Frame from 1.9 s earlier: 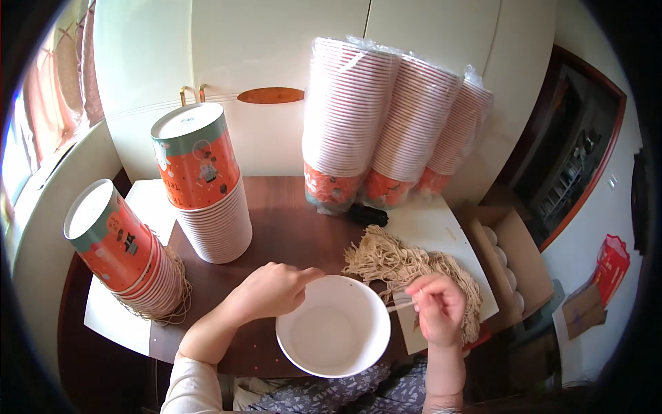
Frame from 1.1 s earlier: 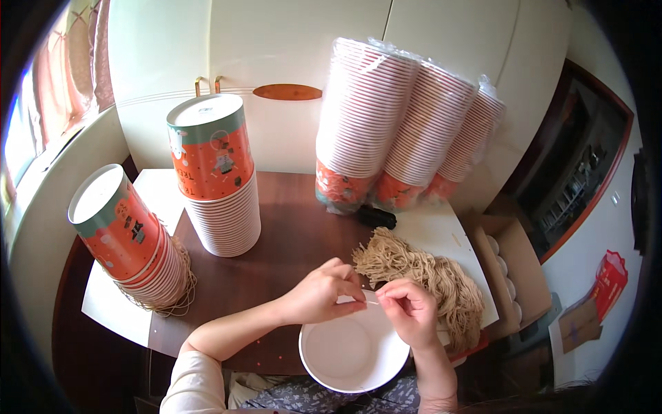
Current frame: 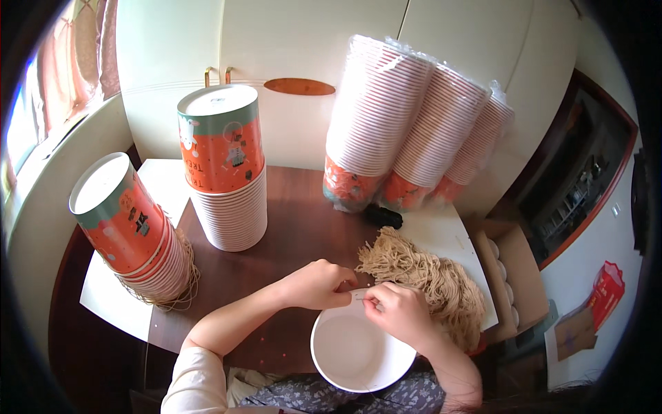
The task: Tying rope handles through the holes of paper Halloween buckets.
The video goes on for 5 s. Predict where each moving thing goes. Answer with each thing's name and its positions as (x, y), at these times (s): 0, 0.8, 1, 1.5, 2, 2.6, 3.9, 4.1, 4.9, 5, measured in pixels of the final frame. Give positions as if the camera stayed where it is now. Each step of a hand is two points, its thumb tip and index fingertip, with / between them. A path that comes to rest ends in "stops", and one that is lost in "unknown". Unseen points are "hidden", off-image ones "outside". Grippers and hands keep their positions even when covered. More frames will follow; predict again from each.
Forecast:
orange paper Halloween bucket with white interior: (363, 341) (375, 333) (374, 333) (374, 328) (367, 327) (363, 329) (359, 323) (359, 323) (375, 298) (377, 299)
short piece of tan twine: (358, 298) (355, 294) (355, 293) (357, 288) (353, 278) (351, 286) (347, 261) (342, 256) (334, 326) (335, 328)
left hand: (345, 296)/(351, 287) (343, 290)/(349, 296) (344, 292)/(350, 295) (339, 273)/(340, 271) (346, 272)/(347, 266) (338, 289)/(337, 284) (348, 262)/(349, 272) (343, 259)/(346, 268) (336, 331)/(341, 336) (336, 332)/(342, 337)
right hand: (370, 299)/(373, 299) (361, 297)/(366, 297) (361, 296)/(366, 298) (370, 302)/(372, 289) (345, 283)/(346, 277) (380, 275)/(381, 262) (341, 209)/(346, 198) (337, 253)/(351, 227) (356, 338)/(349, 324) (352, 333)/(347, 323)

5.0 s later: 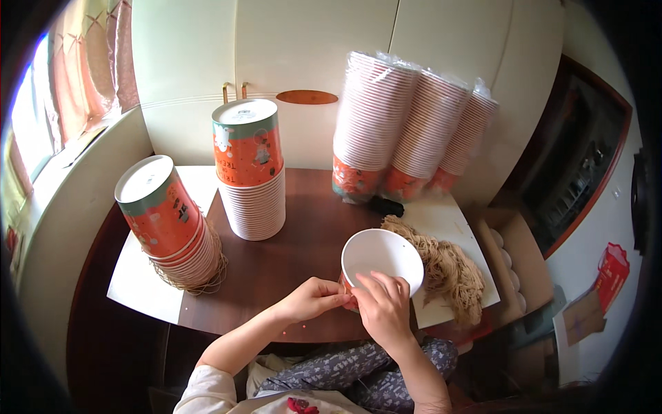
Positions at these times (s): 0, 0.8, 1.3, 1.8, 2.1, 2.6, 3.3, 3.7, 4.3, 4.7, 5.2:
short piece of tan twine: (346, 294) (339, 293) (342, 293) (345, 282) (346, 278) (348, 281) stops
left hand: (347, 296)/(352, 303) (341, 289)/(345, 290) (346, 285)/(345, 280) (342, 277)/(341, 276) (346, 300)/(341, 294) (345, 293)/(342, 288) (342, 287)/(346, 280) (347, 284)/(350, 282) (347, 281)/(351, 284) stops
right hand: (360, 296)/(356, 288) (340, 310)/(343, 307) (345, 293)/(353, 279) (351, 285)/(356, 278) (353, 282)/(360, 276) (353, 284)/(361, 280) (353, 286)/(361, 281) (352, 286)/(360, 280) (353, 284)/(360, 276) (355, 284)/(359, 278) (356, 285)/(359, 282)

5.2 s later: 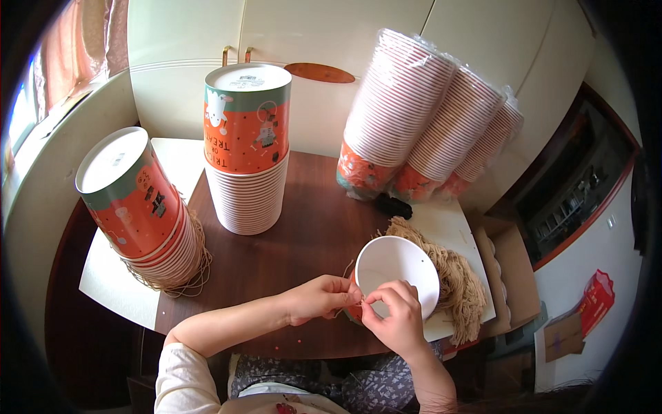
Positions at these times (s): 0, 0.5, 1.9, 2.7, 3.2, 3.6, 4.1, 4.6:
short piece of tan twine: (361, 300) (366, 300) (365, 296) (361, 288) (360, 290) (363, 292) (366, 290) (367, 288)
left hand: (360, 295)/(362, 304) (361, 298)/(365, 301) (357, 305)/(357, 295) (361, 270)/(361, 266) (357, 305)/(354, 294) (362, 298)/(360, 296) (362, 295)/(363, 293) (360, 288)/(363, 289)
right hand: (368, 304)/(373, 302) (371, 299)/(378, 296) (370, 292)/(372, 289) (366, 292)/(368, 290) (364, 290)/(366, 288) (368, 288)/(370, 288) (371, 293)/(374, 287) (369, 295)/(372, 286)

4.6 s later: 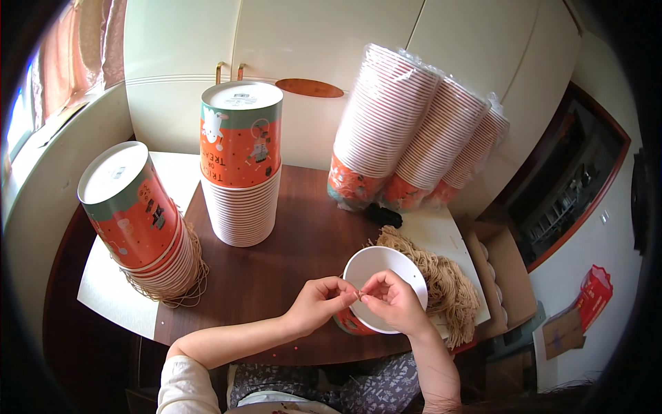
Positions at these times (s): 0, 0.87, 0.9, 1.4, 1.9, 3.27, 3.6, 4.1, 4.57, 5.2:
right hand: (361, 300)/(364, 292) (357, 298)/(357, 295) (357, 298)/(357, 294) (358, 301)/(360, 293) (364, 298)/(356, 290) (363, 295)/(359, 282) (351, 301)/(351, 280) (351, 297)/(351, 291) stops

